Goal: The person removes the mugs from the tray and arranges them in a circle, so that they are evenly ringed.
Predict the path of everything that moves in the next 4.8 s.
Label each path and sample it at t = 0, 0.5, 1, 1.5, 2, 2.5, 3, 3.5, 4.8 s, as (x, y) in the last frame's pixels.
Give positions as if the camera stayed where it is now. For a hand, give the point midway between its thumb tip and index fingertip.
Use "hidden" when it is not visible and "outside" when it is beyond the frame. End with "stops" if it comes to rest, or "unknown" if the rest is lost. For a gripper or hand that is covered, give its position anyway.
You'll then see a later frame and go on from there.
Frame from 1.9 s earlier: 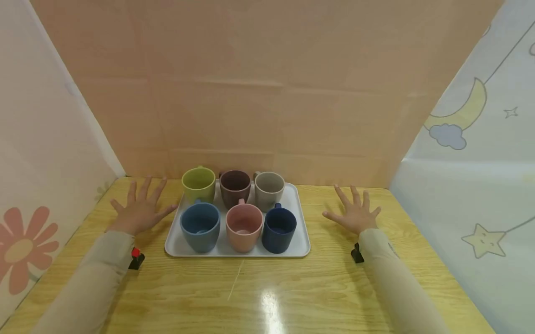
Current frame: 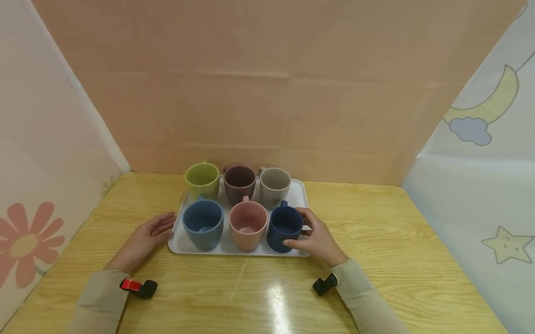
dark navy blue mug: (284, 228) (300, 221) (330, 196) (351, 188) stops
right hand: (291, 229) (309, 220) (341, 193) (362, 184) (363, 185) (367, 187) (359, 179) (303, 185) (282, 188)

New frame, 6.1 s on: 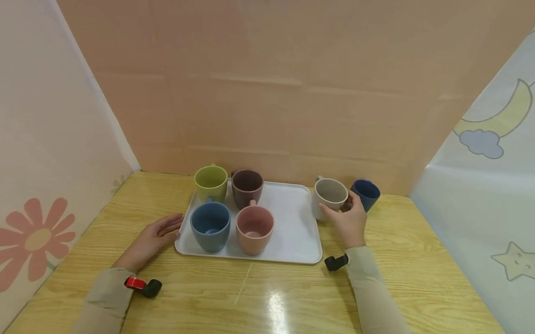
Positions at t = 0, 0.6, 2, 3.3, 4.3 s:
light grey mug: (329, 198) (338, 201) stops
pink mug: (254, 229) (254, 229) (254, 229) (254, 229) (269, 221)
right hand: (338, 198) (348, 200) (356, 191) (267, 226) (277, 221)

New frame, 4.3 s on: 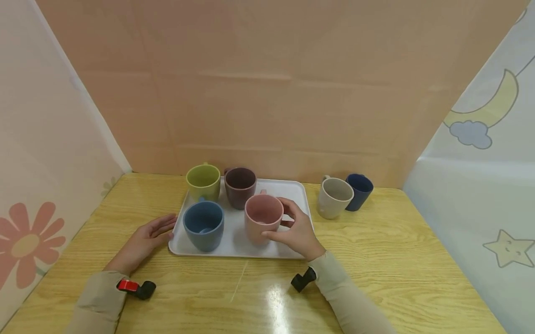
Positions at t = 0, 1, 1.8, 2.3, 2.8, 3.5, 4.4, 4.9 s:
pink mug: (263, 218) (364, 180) (389, 201) (387, 209) (384, 209) stops
right hand: (271, 217) (376, 179) (407, 199) (403, 207) (400, 208) (399, 182) (264, 195) (247, 185)

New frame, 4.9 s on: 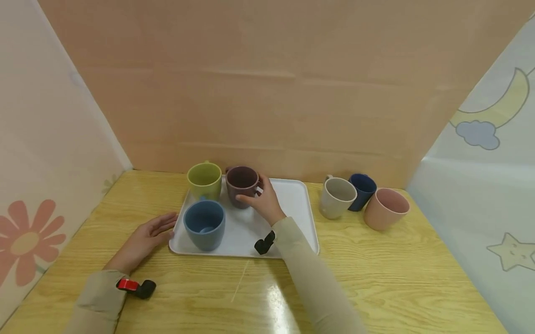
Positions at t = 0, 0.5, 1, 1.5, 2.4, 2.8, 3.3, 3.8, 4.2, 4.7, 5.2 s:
brownish purple mug: (242, 186) (243, 190) (273, 206) (320, 217) (339, 227) stops
right hand: (249, 184) (249, 187) (281, 206) (331, 219) (352, 229) (352, 225) (361, 218) (287, 223) (243, 223) (215, 225) (210, 227)

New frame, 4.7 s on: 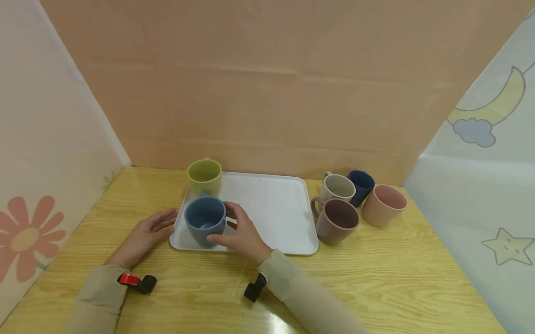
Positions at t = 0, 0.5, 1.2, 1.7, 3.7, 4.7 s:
large light blue mug: (205, 221) (205, 220) (218, 223) (256, 222) (393, 230) (386, 231)
right hand: (215, 221) (211, 223) (226, 226) (263, 226) (406, 234) (403, 235)

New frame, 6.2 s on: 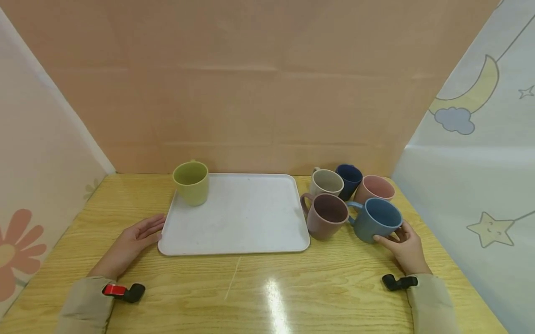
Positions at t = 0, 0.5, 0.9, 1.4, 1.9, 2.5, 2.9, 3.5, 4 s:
right hand: (388, 226) (395, 222) (408, 207) (345, 203) (251, 198) (208, 191) (197, 180) (197, 179) (200, 185)

